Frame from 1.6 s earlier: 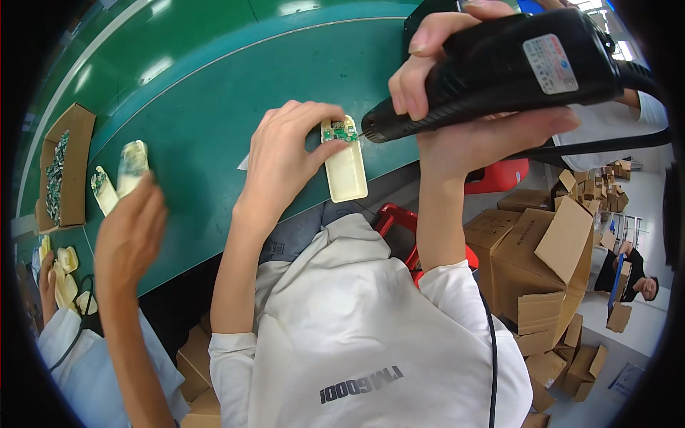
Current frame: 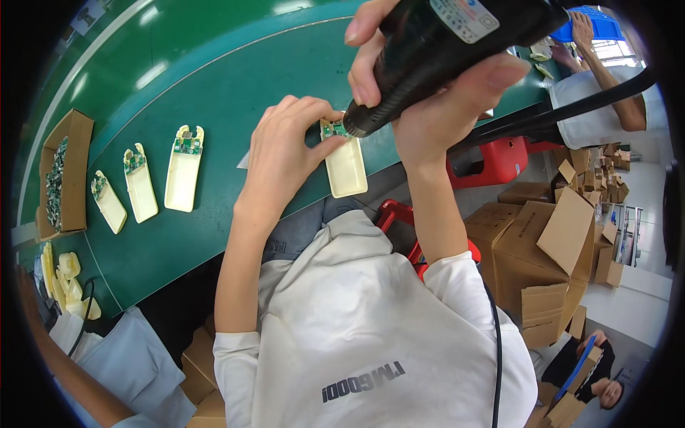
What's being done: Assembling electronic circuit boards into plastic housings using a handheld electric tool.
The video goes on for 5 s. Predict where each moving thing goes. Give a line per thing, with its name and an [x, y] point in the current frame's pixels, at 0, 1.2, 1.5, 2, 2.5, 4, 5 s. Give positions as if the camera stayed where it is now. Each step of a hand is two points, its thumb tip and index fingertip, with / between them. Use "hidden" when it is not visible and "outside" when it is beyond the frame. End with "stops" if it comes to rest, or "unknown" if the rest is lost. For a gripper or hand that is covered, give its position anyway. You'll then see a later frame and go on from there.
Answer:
black electric screwdriver: [439, 48] [441, 50] [517, 81] [535, 158] [563, 155] [554, 100] hidden
cream housing with circuit board: [344, 159] [337, 165] [334, 162] [212, 33] [192, 41] stops
cream housing with circuit board: [184, 168] [184, 168] [184, 168] [184, 168] [190, 176] [344, 157] hidden
left hand: [338, 143]/[331, 118] [337, 145]/[334, 123] [335, 146]/[333, 121] [183, 1]/outside [187, 161]/[189, 135] [339, 144]/[336, 118] unknown
right hand: [559, 59]/outside [529, 118]/[376, 22] [575, 144]/[452, 25] [587, 215]/[552, 118] [611, 212]/[595, 119] [614, 161]/[564, 52] unknown

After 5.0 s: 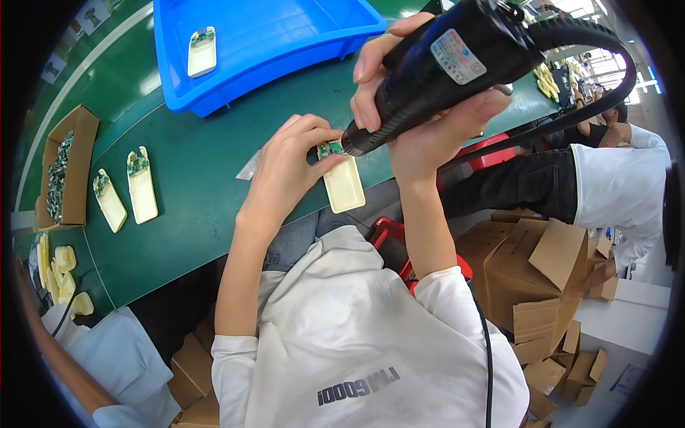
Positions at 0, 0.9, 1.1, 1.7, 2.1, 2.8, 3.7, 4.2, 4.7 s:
black electric screwdriver: hidden [436, 74] [440, 80] [479, 110] [527, 155] [569, 103] [537, 119] [458, 80] [440, 81]
cream housing with circuit board: hidden [341, 175] [340, 177] [332, 171] [196, 54] [228, 56] stops
cream housing with circuit board: [141, 186] [141, 186] [141, 186] [141, 186] [141, 186] [264, 187] [335, 175] stops

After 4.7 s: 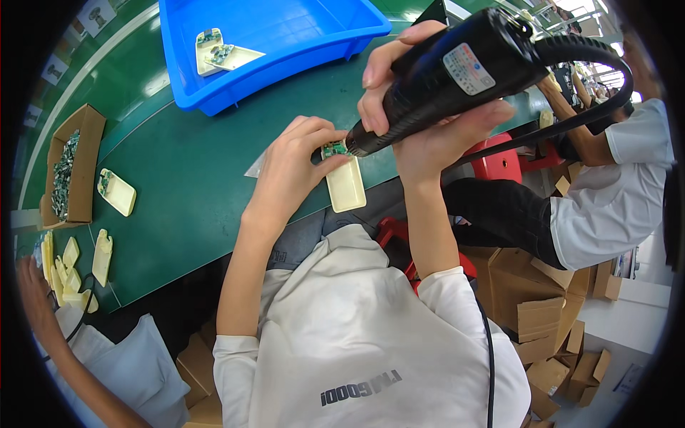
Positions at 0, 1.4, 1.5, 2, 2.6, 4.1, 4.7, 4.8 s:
black electric screwdriver: [444, 80] [434, 83] [440, 84] [504, 133] [501, 133] [528, 112] [447, 75] [448, 75]
cream housing with circuit board: [344, 177] [338, 176] [338, 174] [233, 44] [280, 34] stops
cream housing with circuit board: [117, 193] [117, 193] [117, 193] [117, 193] [121, 195] [344, 170] stops
left hand: [342, 163]/[332, 139] [342, 162]/[342, 138] [341, 161]/[341, 137] [176, 20]/[163, 1] [117, 187]/[106, 172] [341, 157]/[340, 129] stops
right hand: [528, 132]/[390, 30] [516, 136]/[384, 50] [525, 134]/[393, 46] [582, 180]/[522, 80] [575, 170]/[512, 83] [598, 170]/[526, 56] [537, 128]/[413, 30] [534, 130]/[412, 33]

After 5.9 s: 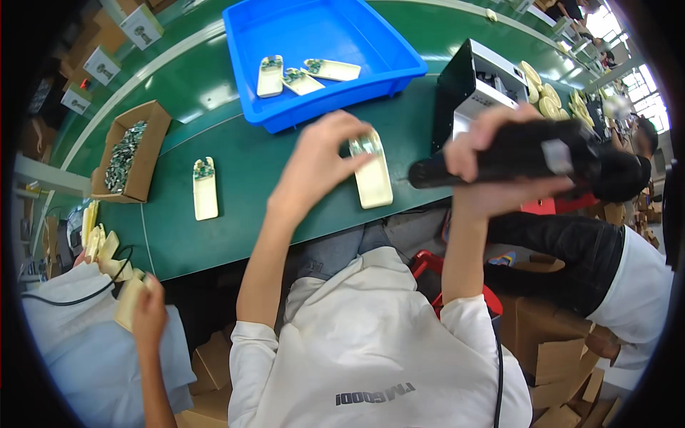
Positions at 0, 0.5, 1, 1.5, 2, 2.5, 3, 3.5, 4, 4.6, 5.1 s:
black electric screwdriver: [505, 155] [530, 176] [565, 179] [564, 131] [548, 152] [461, 112] [449, 115] [446, 117] [441, 135] [504, 165] [495, 156]
cream housing with circuit board: [370, 169] [269, 82] stops
cream housing with circuit board: [204, 189] [204, 189] [232, 191] [375, 195] [378, 195] [378, 197] [379, 197] [378, 198] [390, 199] [345, 75] [296, 52]
left hand: [367, 152]/[366, 127] [208, 138]/[198, 114] [228, 176]/[224, 157] [377, 180]/[375, 162] [380, 181]/[377, 161] [381, 182]/[375, 162] [380, 184]/[378, 162] [381, 183]/[380, 162] [385, 188]/[384, 167] [329, 64]/[312, 42] [268, 52]/[262, 57]
right hand: [578, 212]/[515, 110] [593, 216]/[547, 133] [619, 235]/[599, 143] [615, 184]/[573, 99] [604, 195]/[557, 114] [514, 122]/[431, 75] [510, 154]/[408, 80] [501, 158]/[407, 92] [498, 160]/[420, 102] [545, 185]/[504, 125] [535, 177]/[495, 117]

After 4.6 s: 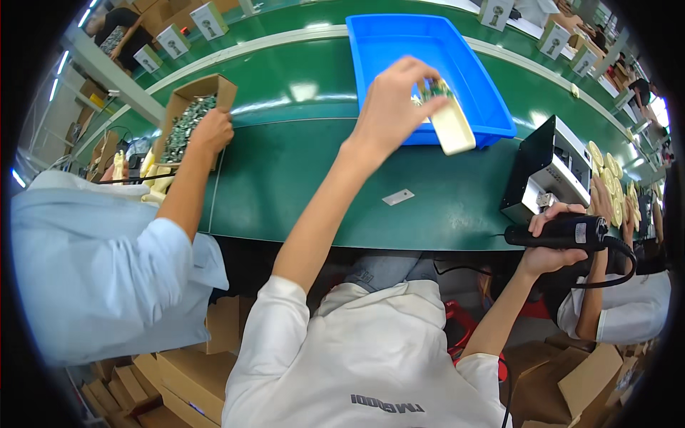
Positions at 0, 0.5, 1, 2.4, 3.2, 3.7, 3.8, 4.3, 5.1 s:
black electric screwdriver: [557, 233] [551, 223] [553, 220] [555, 218] [438, 162] [432, 192] [432, 192] [438, 197] [434, 191]
cream housing with circuit board: [446, 117] [406, 81] stops
empty cream plastic housing: hidden hidden hidden hidden hidden hidden hidden [204, 212] [232, 191]
empty cream plastic housing: hidden hidden hidden hidden hidden hidden hidden [242, 187] [290, 151]
empty cream plastic housing: hidden hidden hidden hidden hidden hidden hidden [274, 191] [316, 172]
left hand: [444, 105]/[435, 81] [393, 74]/[384, 76] [348, 82]/[353, 111] [349, 82]/[354, 111] [311, 237]/[307, 251] [187, 207]/[186, 204] [186, 208]/[189, 208] [292, 210]/[292, 206] [262, 197]/[248, 181]
right hand: [585, 257]/[564, 199] [579, 247]/[559, 190] [583, 238]/[561, 184] [584, 234]/[560, 184] [433, 176]/[444, 153] [408, 184]/[414, 161] [409, 185]/[416, 162] [394, 193]/[397, 167] [319, 164]/[296, 178]

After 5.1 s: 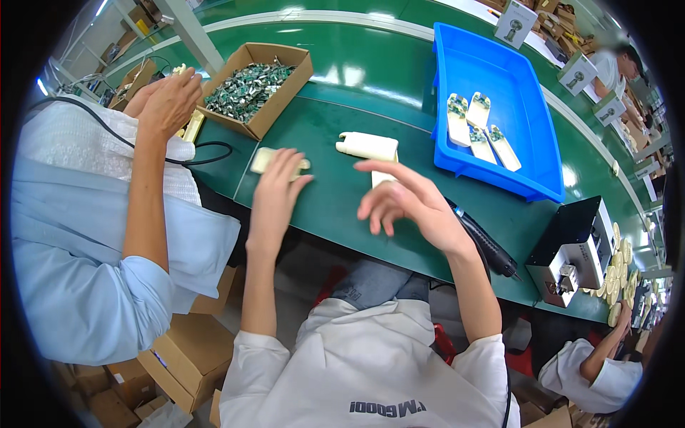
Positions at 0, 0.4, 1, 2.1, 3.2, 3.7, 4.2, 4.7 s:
empty cream plastic housing: [278, 162] [313, 151] stops
empty cream plastic housing: [367, 146] [364, 143] [372, 165] [367, 167] [359, 178] [337, 197] [348, 204] [414, 246]
bunch of small green circuit boards: hidden hidden [267, 92] [319, 114] stops
small green circuit board: hidden hidden hidden [320, 130] [384, 158] [409, 213] [419, 218] [440, 240]
left hand: [306, 176]/[296, 154] [254, 80]/[247, 67] [304, 118]/[307, 111] [314, 117]/[322, 115] [341, 177]/[330, 158] [334, 187]/[318, 163] [344, 198]/[338, 178] [412, 242]/[413, 216]
right hand: [397, 172]/[361, 174] [377, 168]/[375, 138] [388, 190]/[385, 159] [385, 168]/[388, 162] [392, 162]/[386, 145] [415, 217]/[414, 196] [422, 226]/[424, 209] [438, 246]/[450, 233]

